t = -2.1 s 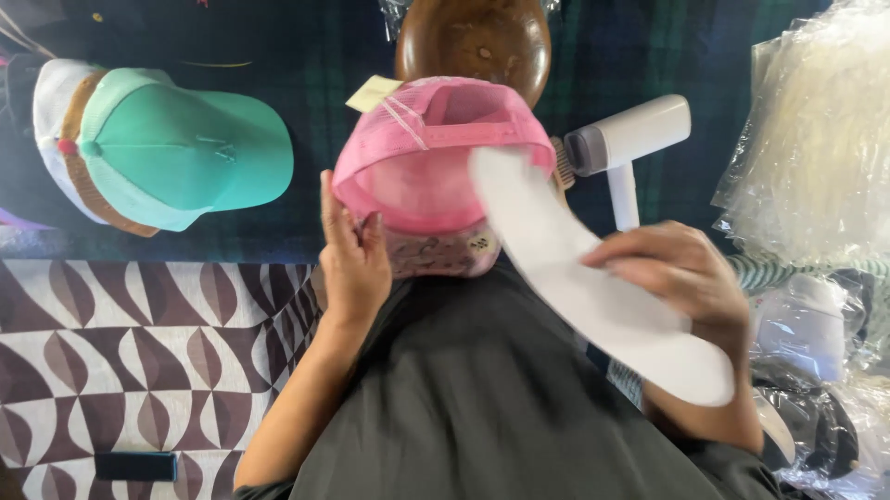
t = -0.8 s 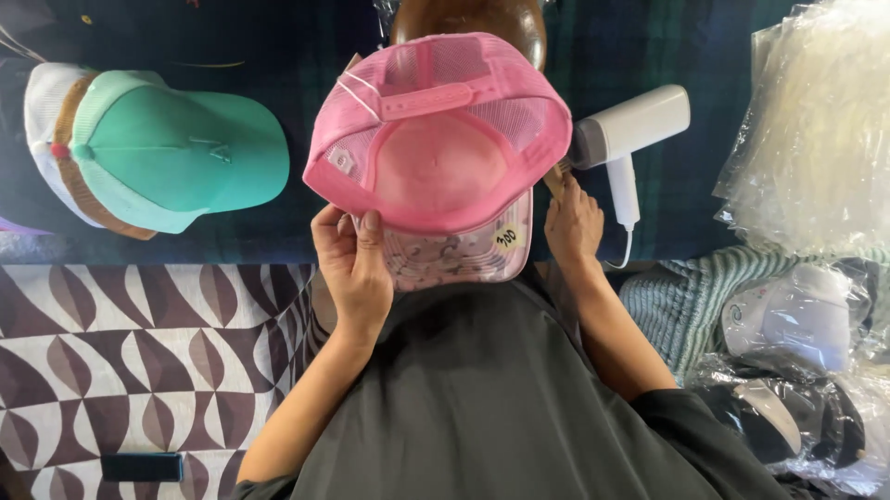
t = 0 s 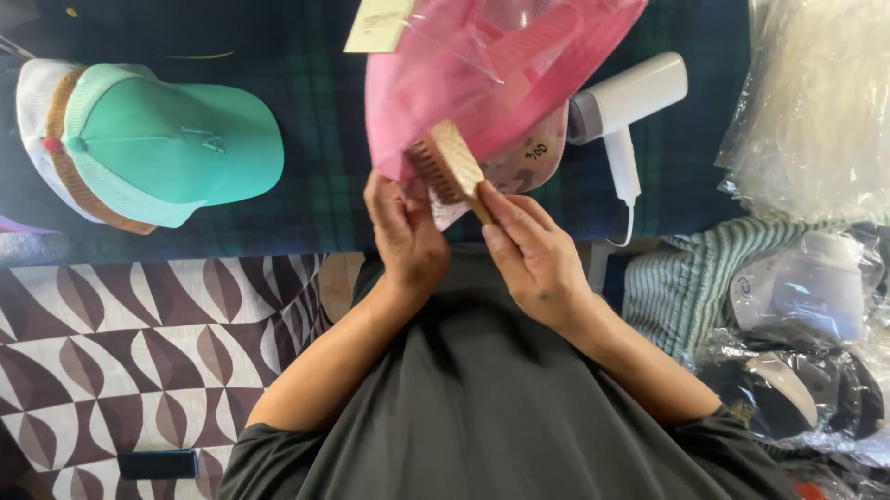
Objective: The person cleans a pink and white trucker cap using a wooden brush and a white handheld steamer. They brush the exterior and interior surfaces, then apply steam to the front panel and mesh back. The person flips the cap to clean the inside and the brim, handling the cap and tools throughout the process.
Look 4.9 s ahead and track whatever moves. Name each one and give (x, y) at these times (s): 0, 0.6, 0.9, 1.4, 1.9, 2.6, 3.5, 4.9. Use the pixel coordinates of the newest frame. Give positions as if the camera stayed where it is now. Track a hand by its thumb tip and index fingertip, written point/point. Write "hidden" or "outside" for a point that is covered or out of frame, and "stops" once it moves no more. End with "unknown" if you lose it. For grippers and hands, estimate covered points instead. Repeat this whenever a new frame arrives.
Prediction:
pink and white trucker cap: (480, 83) (414, 72) (449, 77) (444, 84) (450, 80) (466, 78) (471, 114) (476, 183)
wooden brush: (459, 169) (572, 137) (590, 140) (589, 85) (472, 180) (522, 156) (591, 120) (621, 34)
left hand: (412, 190)/(390, 162) (389, 150)/(356, 128) (396, 153)/(375, 125) (411, 161)/(377, 114) (383, 147)/(362, 103) (398, 171)/(374, 123) (399, 184)/(389, 130) (397, 220)/(403, 212)
right hand: (496, 228)/(490, 188) (567, 210)/(574, 181) (572, 200)/(595, 167) (545, 160)/(563, 148) (504, 230)/(514, 196) (541, 217)/(555, 198) (584, 178)/(593, 147) (566, 104)/(587, 118)

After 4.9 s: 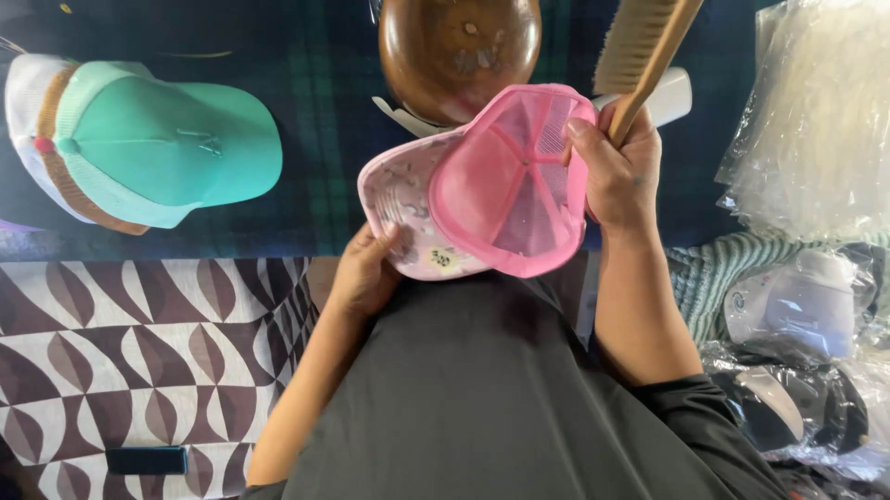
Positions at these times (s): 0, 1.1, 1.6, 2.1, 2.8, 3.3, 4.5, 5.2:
pink and white trucker cap: (480, 192) (496, 177) (459, 170) (473, 168) (457, 180) (470, 187) (466, 181) (483, 181)
wooden brush: (642, 62) (484, 214) (522, 196) (469, 205) (524, 175) (470, 220) (470, 215) (630, 90)
left hand: (397, 225)/(404, 217) (406, 235)/(409, 227) (382, 224)/(387, 221) (395, 227)/(396, 221) (385, 223)/(385, 219) (388, 230)/(389, 223) (392, 197)/(388, 178) (462, 123)/(429, 109)
right hand: (576, 117)/(597, 132) (513, 247)/(511, 225) (534, 242)/(539, 217) (491, 245)/(493, 221) (537, 233)/(545, 209) (494, 247)/(502, 222) (503, 254)/(507, 232) (553, 144)/(582, 130)

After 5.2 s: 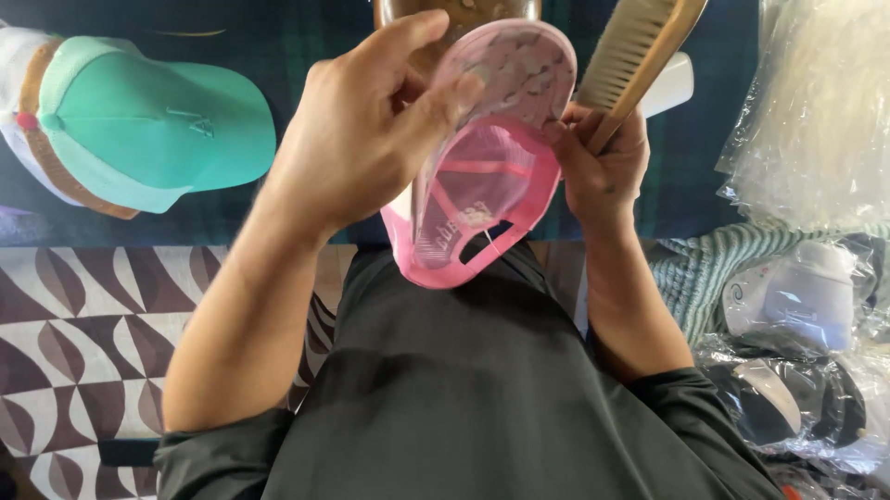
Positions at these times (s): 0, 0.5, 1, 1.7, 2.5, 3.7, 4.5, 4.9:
pink and white trucker cap: (480, 160) (497, 119) (497, 128) (508, 99) (525, 112) (515, 120) (486, 131) (478, 145)
wooden brush: (633, 67) (525, 175) (501, 177) (511, 160) (521, 162) (467, 249) (491, 204) (475, 208)
left hand: (458, 91)/(423, 77) (440, 106)/(431, 49) (453, 154)/(455, 100) (446, 154)/(437, 99) (496, 121)/(498, 56) (471, 153)/(471, 89) (482, 48)/(481, 36) (496, 68)/(501, 70)
right hand: (553, 125)/(583, 110) (572, 214)/(572, 185) (524, 221)/(526, 200) (515, 222)/(525, 209) (529, 205)/(532, 183) (497, 265)/(491, 237) (540, 238)/(533, 214) (511, 222)/(497, 207)

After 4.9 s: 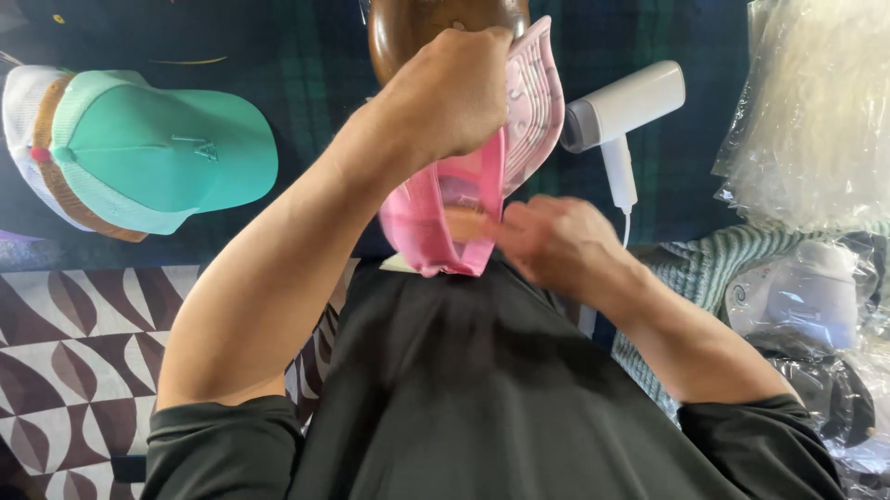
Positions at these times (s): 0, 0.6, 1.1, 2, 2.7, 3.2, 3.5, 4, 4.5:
pink and white trucker cap: (473, 164) (465, 183) (493, 117) (484, 119) (478, 112) (501, 107) (511, 100) (517, 98) (466, 114)
wooden brush: (473, 222) (489, 167) (482, 195) (456, 195) (480, 170) (475, 169) (503, 178) (488, 206) (511, 159)
left hand: (488, 91)/(493, 92) (474, 107)/(483, 94) (431, 112)/(415, 55) (408, 197)/(374, 168) (410, 174)/(377, 136) (429, 167)/(397, 122) (430, 146)/(402, 98) (453, 104)/(444, 37) (393, 123)/(361, 73)
right hand: (508, 235)/(494, 221) (522, 195)/(507, 185) (520, 237)/(516, 211) (488, 242)/(488, 220) (512, 232)/(520, 214) (501, 217)/(505, 199) (534, 228)/(528, 206) (540, 234)/(521, 218) (546, 198)/(537, 178)

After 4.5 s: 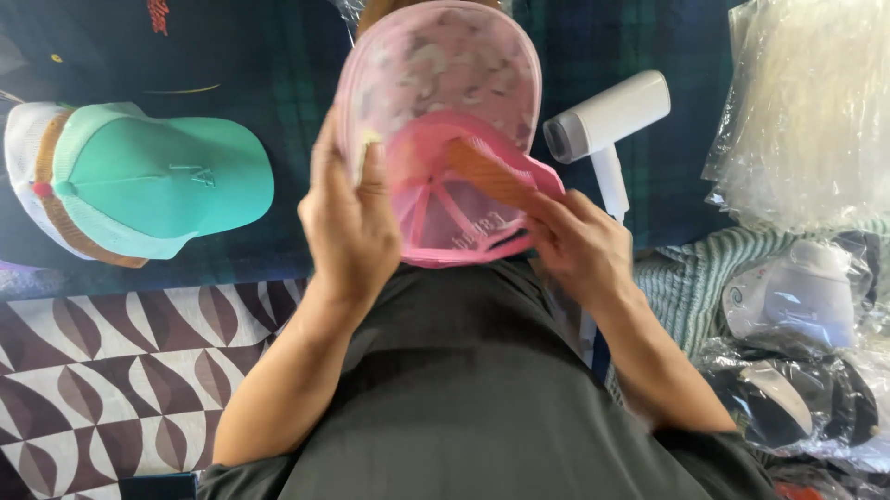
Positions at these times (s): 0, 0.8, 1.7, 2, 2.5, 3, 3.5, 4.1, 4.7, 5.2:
pink and white trucker cap: (448, 142) (462, 180) (466, 182) (462, 177) (425, 255) (436, 128) (464, 101) (453, 114) (400, 105) (458, 108)
wooden brush: (498, 178) (553, 105) (534, 101) (512, 134) (569, 123) (681, 145) (509, 161) (556, 125) (582, 130) (453, 234)
left hand: (378, 154)/(346, 108) (415, 198)/(381, 148) (404, 191)/(379, 140) (405, 184)/(385, 130) (404, 202)/(451, 213) (464, 271)/(431, 205) (435, 230)/(405, 187) (409, 223)/(392, 172) (382, 201)/(352, 159) (388, 221)/(350, 168)
right hand: (534, 215)/(523, 195) (545, 179)/(558, 154) (538, 177)/(553, 142) (532, 200)/(544, 169) (512, 208)/(522, 173) (546, 189)/(582, 198) (533, 249)/(534, 207) (558, 184)/(569, 154) (564, 211)/(586, 176) (511, 253)/(513, 225)

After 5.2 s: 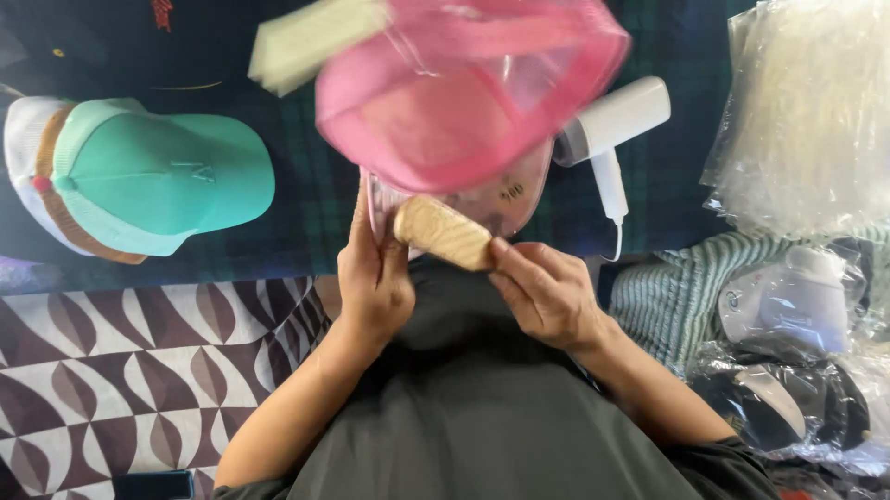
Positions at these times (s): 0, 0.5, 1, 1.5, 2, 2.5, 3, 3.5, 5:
pink and white trucker cap: (459, 111) (477, 139) (457, 136) (499, 178) (454, 173) (477, 182) (483, 166) (471, 166) (451, 154)
wooden brush: (452, 236) (490, 200) (564, 153) (490, 223) (501, 200) (538, 196) (525, 182) (587, 185) (468, 233)
left hand: (387, 222)/(350, 170) (415, 247)/(412, 202) (381, 241)/(377, 191) (405, 255)/(412, 210) (386, 248)/(395, 206) (381, 250)/(392, 203) (393, 232)/(401, 179) (374, 208)/(368, 149) (367, 138)/(345, 46)
right hand: (509, 255)/(512, 227) (495, 222)/(498, 195) (567, 214)/(576, 181) (531, 251)/(537, 219) (527, 253)/(529, 219) (550, 251)/(556, 217) (548, 238)/(560, 197) (606, 231)/(621, 207) (504, 260)/(501, 228)

